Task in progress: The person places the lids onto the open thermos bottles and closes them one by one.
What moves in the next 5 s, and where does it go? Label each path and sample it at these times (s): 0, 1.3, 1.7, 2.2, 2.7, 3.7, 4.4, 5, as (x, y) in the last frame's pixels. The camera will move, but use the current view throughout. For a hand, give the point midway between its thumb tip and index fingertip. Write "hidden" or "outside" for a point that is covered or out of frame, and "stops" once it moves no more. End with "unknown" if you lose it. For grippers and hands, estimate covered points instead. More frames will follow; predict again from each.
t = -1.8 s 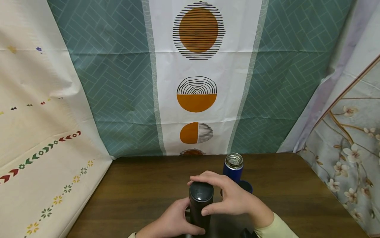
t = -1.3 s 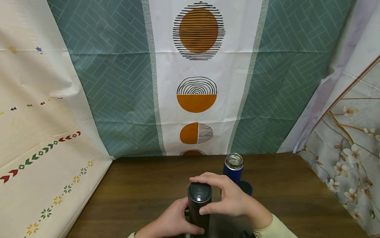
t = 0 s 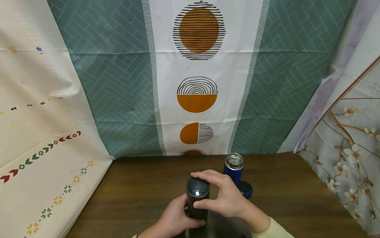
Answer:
black thermos bottle: (198, 212) (191, 200) (185, 193) (182, 183) (181, 176) stops
black thermos lid: (198, 188) (191, 177) (185, 171) (181, 162) (179, 156) (177, 153) stops
left hand: (203, 209) (195, 199) (189, 192) (186, 182) (184, 176) (182, 174) (179, 182) (177, 190)
right hand: (191, 190) (184, 178) (178, 172) (175, 163) (173, 156) (173, 152) (187, 166) (198, 185)

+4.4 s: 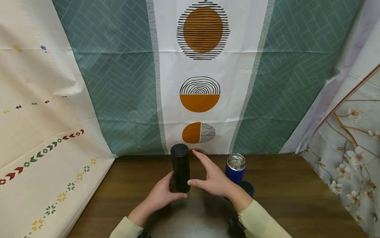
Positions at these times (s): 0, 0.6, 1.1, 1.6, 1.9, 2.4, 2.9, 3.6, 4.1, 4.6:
left hand: (181, 182) (179, 190) (181, 197) (195, 203) (201, 201) (212, 195) (221, 187) (230, 180) (234, 180) (235, 180)
right hand: (189, 165) (200, 185) (214, 195) (230, 200) (235, 200) (243, 193) (245, 190) (242, 190) (239, 190) (239, 192)

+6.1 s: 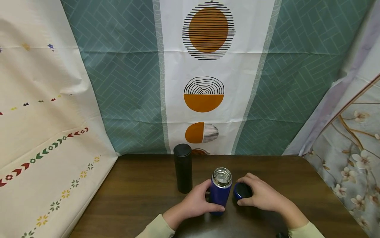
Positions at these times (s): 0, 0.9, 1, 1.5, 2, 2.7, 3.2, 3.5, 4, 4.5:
blue thermos bottle: (220, 192) (208, 202) (208, 203) (208, 204) (208, 204) (208, 207) (207, 209) stops
blue thermos lid: (242, 192) (234, 184) (234, 182) (229, 171) (222, 176) (214, 182) (211, 184) stops
left hand: (221, 196) (210, 206) stops
right hand: (235, 193) (227, 187) (226, 184) (222, 175) (215, 180) (207, 188) (204, 190) stops

